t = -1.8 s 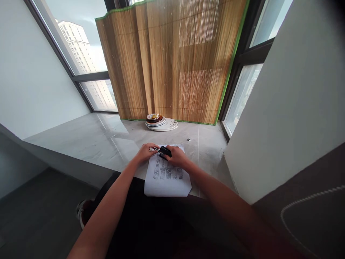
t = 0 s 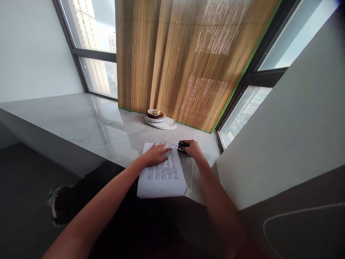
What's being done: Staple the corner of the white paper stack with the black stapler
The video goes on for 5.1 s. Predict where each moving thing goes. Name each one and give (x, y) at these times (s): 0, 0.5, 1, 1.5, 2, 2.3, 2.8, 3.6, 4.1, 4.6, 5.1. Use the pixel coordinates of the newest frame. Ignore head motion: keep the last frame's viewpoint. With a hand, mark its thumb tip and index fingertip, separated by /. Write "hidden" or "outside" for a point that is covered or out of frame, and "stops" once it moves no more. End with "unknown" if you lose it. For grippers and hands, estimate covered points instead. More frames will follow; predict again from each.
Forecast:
black stapler: (183, 147) (177, 146) (176, 147) (175, 147) (174, 148) (175, 146) (167, 143) (174, 155) (144, 150) (166, 152) (164, 150)
white printed paper stack: (161, 170) (159, 172) (159, 173) (159, 173) (159, 174) (159, 174) (159, 173) (159, 173) (145, 166) (164, 169) (164, 169)
left hand: (167, 158)/(171, 150) (165, 162)/(173, 153) (166, 163)/(173, 154) (166, 163)/(173, 154) (166, 163)/(172, 155) (166, 162)/(172, 154) (150, 137)/(153, 135) (140, 134)/(143, 137) (132, 131)/(136, 134) (148, 143)/(151, 144) (154, 153)/(155, 145)
right hand: (182, 148)/(180, 142) (175, 149)/(172, 143) (176, 148)/(172, 143) (175, 147)/(171, 142) (175, 149)/(170, 147) (177, 148)/(172, 143) (168, 144)/(167, 141) (175, 144)/(178, 140) (142, 140)/(142, 135) (170, 142)/(168, 139) (165, 154)/(164, 148)

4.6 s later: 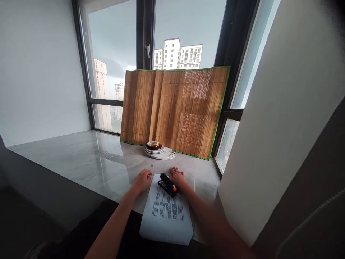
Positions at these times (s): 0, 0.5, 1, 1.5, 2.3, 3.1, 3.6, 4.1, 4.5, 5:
small strip of staples: hidden hidden hidden hidden (144, 172) (143, 175) (160, 181) (190, 177) (188, 173) (189, 172)
left hand: (150, 176)/(153, 177) (156, 187)/(157, 178) (157, 189)/(158, 177) (158, 193)/(158, 178) (148, 165)/(151, 167) (146, 170)/(148, 170) (161, 184)/(159, 187) (149, 168)/(149, 171) (148, 171)/(149, 167) (150, 171)/(154, 171)
right hand: (171, 174)/(169, 170) (167, 187)/(165, 180) (176, 177)/(172, 173) (178, 183)/(171, 179) (169, 181)/(168, 178) (168, 184)/(168, 180) (161, 186)/(157, 185) (191, 176)/(189, 177) (188, 172)/(186, 170) (168, 178)/(168, 176)

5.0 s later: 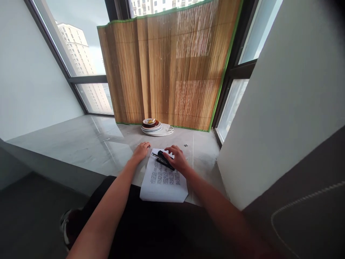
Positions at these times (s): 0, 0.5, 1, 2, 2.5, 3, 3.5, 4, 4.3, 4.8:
black stapler: (165, 160) (162, 157) (161, 157) (162, 156) (163, 160) (180, 143) (187, 148) (182, 149) stops
small strip of staples: (149, 144) (146, 145) (152, 153) (151, 153) hidden hidden hidden hidden hidden hidden
left hand: (147, 149)/(151, 148) (150, 145)/(148, 142) (155, 154)/(155, 154) (153, 155)/(154, 152) (159, 164)/(161, 153) (159, 159)/(161, 155) (162, 162)/(166, 157) (165, 164)/(172, 158) (168, 167)/(175, 159) (168, 167)/(175, 158)
right hand: (164, 153)/(164, 152) (164, 163)/(162, 155) (162, 161)/(162, 156) (164, 160)/(163, 155) (162, 164)/(158, 157) (181, 146)/(178, 140) (188, 151)/(184, 146) (181, 154)/(177, 146) (178, 151)/(175, 147) (178, 152)/(174, 149)

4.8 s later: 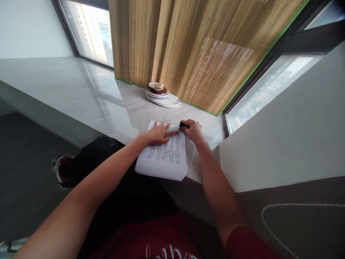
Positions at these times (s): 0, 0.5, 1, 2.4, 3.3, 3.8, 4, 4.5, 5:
black stapler: (184, 127) (184, 126) (184, 126) (188, 125) (180, 134) (171, 134) (158, 129) (165, 132) (168, 130)
white printed paper stack: (163, 150) (163, 151) (164, 150) (163, 150) (171, 149) (166, 150) (157, 145) (164, 147) (164, 147)
left hand: (168, 140)/(177, 133) (169, 140)/(177, 132) (169, 140)/(177, 132) (168, 138)/(177, 133) (144, 115)/(150, 116) (141, 113)/(147, 113) (137, 112)/(145, 112) (139, 112)/(145, 112) (156, 129)/(159, 126)
right hand: (183, 127)/(179, 123) (182, 128)/(178, 124) (182, 127)/(179, 123) (192, 131)/(191, 126) (181, 124)/(183, 130) (172, 125)/(172, 121) (156, 119)/(156, 115) (165, 124)/(163, 120) (165, 129)/(166, 124)

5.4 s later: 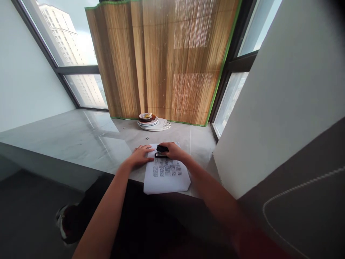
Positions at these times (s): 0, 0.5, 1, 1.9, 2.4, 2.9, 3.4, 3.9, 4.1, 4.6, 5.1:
small strip of staples: hidden hidden hidden hidden (140, 145) (151, 146) (154, 146) (182, 141) stops
small strip of staples: (147, 138) (147, 138) (147, 138) (147, 138) (147, 138) (147, 138) (147, 138) (147, 138) (147, 138) (145, 144) (138, 139)
left hand: (153, 159)/(155, 150) (154, 163)/(155, 150) (153, 162)/(152, 146) (143, 142)/(148, 141) (142, 144)/(144, 139) (153, 147)/(153, 144) (155, 148)/(155, 145) (142, 143)/(145, 141) (146, 145)/(150, 139) (143, 145)/(147, 146) (139, 140)/(139, 140)
right hand: (163, 154)/(158, 147) (171, 154)/(165, 151) (166, 157)/(163, 152) (162, 148)/(155, 148) (164, 153)/(162, 148) (154, 153)/(153, 148) (155, 149)/(152, 152) (183, 141)/(181, 141) (184, 142)/(181, 142) (161, 146)/(164, 150) (156, 159)/(157, 153)

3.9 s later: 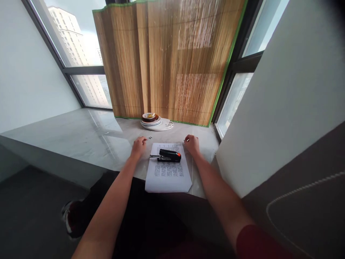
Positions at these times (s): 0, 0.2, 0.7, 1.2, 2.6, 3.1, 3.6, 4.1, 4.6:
black stapler: (169, 156) (169, 156) (169, 156) (162, 154) (164, 149) (164, 149) (167, 148) (167, 150) (161, 153)
small strip of staples: (150, 137) (150, 137) (149, 143) (142, 138) (156, 146) (156, 147) hidden hidden hidden
left hand: (145, 141)/(148, 140) (150, 144)/(153, 139) (147, 144)/(150, 145) (143, 139)/(142, 138) (156, 145)/(157, 146) (157, 148)/(158, 149) (157, 148)/(158, 148) (159, 151)/(159, 148) (158, 153)/(158, 151)
right hand: (186, 141)/(184, 140) (186, 142)/(184, 141) (164, 145)/(167, 149) (159, 157)/(160, 152) (163, 152)/(163, 148) (164, 151)/(164, 147) (165, 151)/(166, 147) (166, 151)/(164, 149) (161, 155)/(156, 152)

